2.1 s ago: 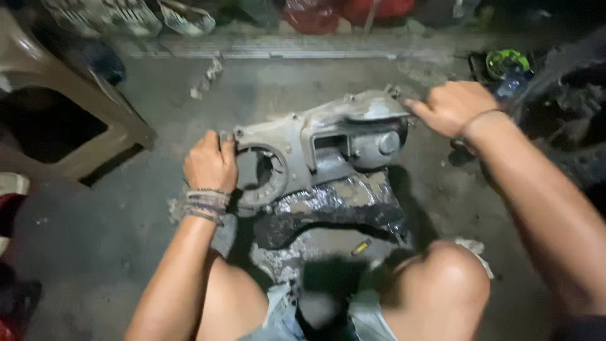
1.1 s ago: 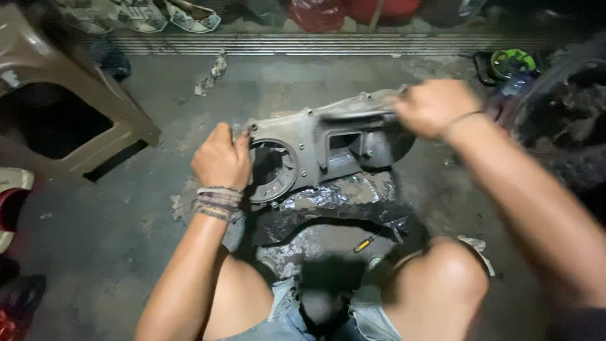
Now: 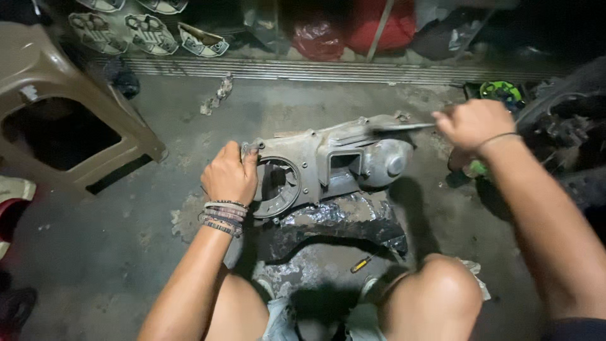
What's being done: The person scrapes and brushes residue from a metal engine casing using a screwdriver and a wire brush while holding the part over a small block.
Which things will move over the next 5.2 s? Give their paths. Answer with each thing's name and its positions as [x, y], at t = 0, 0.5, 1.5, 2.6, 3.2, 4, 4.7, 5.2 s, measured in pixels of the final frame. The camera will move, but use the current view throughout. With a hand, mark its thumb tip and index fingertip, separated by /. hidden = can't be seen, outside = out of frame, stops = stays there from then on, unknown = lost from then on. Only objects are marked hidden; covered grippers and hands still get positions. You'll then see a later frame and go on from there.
red-handled wire brush: [426, 125] [389, 138] [346, 107] [323, 144] [330, 133] [387, 85] [355, 101] [321, 153]
right hand: [434, 121]/[462, 130] [396, 132]/[412, 137] [350, 83]/[376, 72] [319, 118]/[344, 107] [327, 105]/[351, 99] [399, 56]/[431, 52] [363, 73]/[394, 57] [320, 127]/[345, 120]

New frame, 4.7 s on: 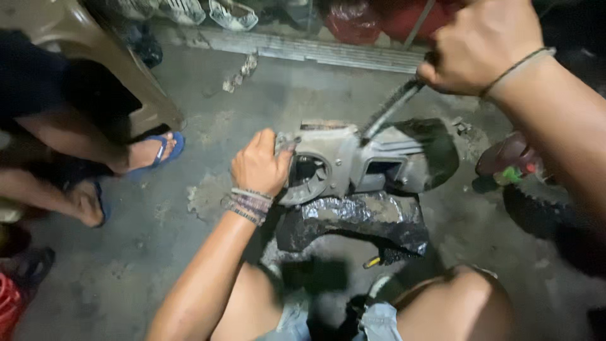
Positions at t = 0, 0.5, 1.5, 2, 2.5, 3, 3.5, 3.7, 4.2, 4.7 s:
red-handled wire brush: [405, 95] [358, 148] [374, 144] [368, 142] [377, 131] [392, 118] [353, 151] [385, 117] [409, 104] [405, 124]
right hand: [421, 64]/[460, 49] [362, 119]/[388, 115] [389, 123]/[410, 128] [380, 121]/[405, 119] [379, 111]/[373, 72] [398, 95]/[391, 61] [356, 128]/[342, 95] [390, 93]/[381, 60] [421, 84]/[422, 55] [431, 97]/[419, 68]

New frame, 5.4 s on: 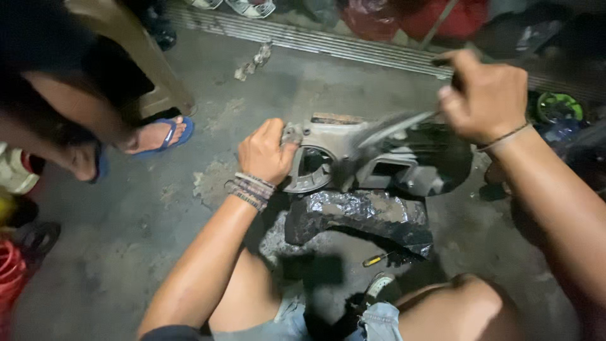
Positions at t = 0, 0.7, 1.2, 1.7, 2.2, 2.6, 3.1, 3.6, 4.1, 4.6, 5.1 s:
gray metal engine casing: [367, 156] [368, 155] [371, 160] [371, 159] [364, 156] [370, 160] [375, 175] [379, 176] [372, 171] [379, 165] [388, 170]
red-handled wire brush: [417, 120] [437, 83] [405, 128] [493, 86] [472, 136] [511, 140] [422, 183] [398, 205] [415, 202] [464, 197] [448, 157]
left hand: [294, 139]/[278, 139] [296, 137]/[280, 139] [303, 139]/[281, 139] [297, 138]/[278, 138] [283, 133]/[272, 137] [281, 139]/[276, 134] [295, 148]/[282, 157] [292, 156]/[283, 163] [288, 145]/[277, 155] [296, 143]/[283, 152] [322, 158]/[306, 152]
right hand: [444, 92]/[442, 56] [456, 67]/[483, 31] [424, 94]/[445, 76] [518, 59]/[558, 45] [500, 131]/[518, 149] [492, 178]/[508, 164] [422, 234]/[428, 193] [393, 233]/[399, 206] [402, 242]/[415, 215] [467, 240]/[487, 208] [463, 193]/[463, 193]

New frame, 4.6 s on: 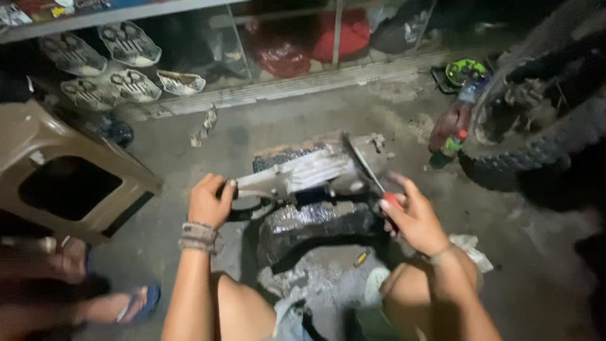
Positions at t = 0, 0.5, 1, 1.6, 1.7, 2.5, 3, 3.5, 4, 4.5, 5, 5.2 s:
gray metal engine casing: [305, 175] [310, 177] [307, 188] [314, 184] [312, 181] [303, 157] [301, 155] [301, 154] [299, 157] [294, 148] [287, 148] [290, 144]
red-handled wire brush: [371, 175] [347, 150] [341, 157] [383, 125] [394, 128] [356, 152] [342, 151] [366, 138] [370, 146] [376, 149] [386, 129] [380, 130]
left hand: [232, 183]/[225, 194] [256, 186]/[241, 187] [254, 193]/[238, 194] [262, 194]/[242, 190] [264, 191]/[243, 188] [263, 174]/[236, 177] [260, 173]/[235, 178] [260, 174]/[234, 179] [261, 174]/[233, 181] [254, 164]/[229, 168] [242, 164]/[218, 169] [245, 162]/[222, 165]
right hand: [385, 207]/[391, 177] [366, 173]/[370, 173] [354, 181]/[372, 183] [390, 159]/[398, 153] [401, 166]/[402, 162] [362, 177]/[366, 184] [357, 176]/[365, 185] [371, 163]/[382, 171] [376, 173]/[387, 181] [391, 146]/[405, 156] [405, 128]/[410, 142] [395, 126]/[405, 143]

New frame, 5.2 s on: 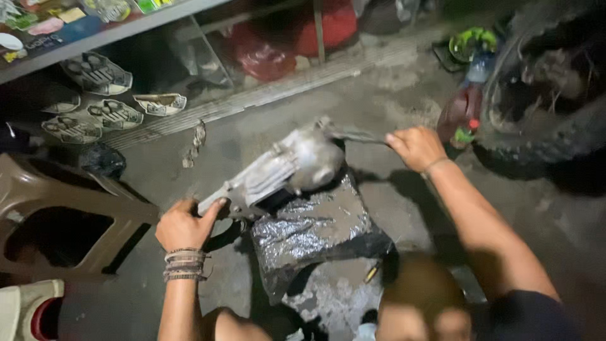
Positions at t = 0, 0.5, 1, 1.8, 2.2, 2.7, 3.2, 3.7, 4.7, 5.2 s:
gray metal engine casing: [270, 173] [266, 175] [268, 179] [271, 181] [276, 177] [278, 183] stops
red-handled wire brush: [371, 139] [367, 136] [362, 150] [367, 151] [322, 180] [343, 159] [351, 157] [301, 204] [347, 167] [347, 178]
left hand: [221, 205]/[197, 212] [217, 211]/[196, 216] [219, 214]/[195, 220] [226, 213]/[203, 222] [228, 215]/[203, 226] [238, 214]/[212, 227] [235, 217]/[210, 229] [245, 221]/[219, 231] stops
right hand: [388, 133]/[402, 150] [385, 136]/[390, 146] [376, 148]/[382, 154] [382, 152]/[394, 157] [340, 177]/[356, 174] [358, 159]/[384, 162] [369, 157]/[395, 163] [320, 216]/[341, 223] [363, 183]/[370, 208] [362, 194]/[382, 211]

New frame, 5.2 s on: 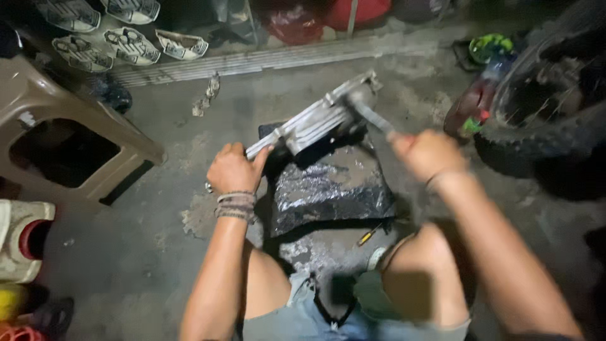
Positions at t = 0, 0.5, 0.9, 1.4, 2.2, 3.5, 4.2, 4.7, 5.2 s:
gray metal engine casing: [312, 123] [310, 122] [308, 121] [307, 121] [306, 121] [308, 115] stops
red-handled wire brush: [381, 123] [373, 118] [377, 120] [356, 132] [356, 115] [383, 113] [365, 125] [351, 139] [348, 142]
right hand: [394, 139]/[406, 161] [386, 128]/[411, 149] [394, 130]/[407, 150] [366, 149]/[393, 165] [367, 132]/[385, 155] [393, 133]/[403, 151] [374, 143]/[385, 169] [361, 158]/[375, 179] [360, 158]/[371, 179]

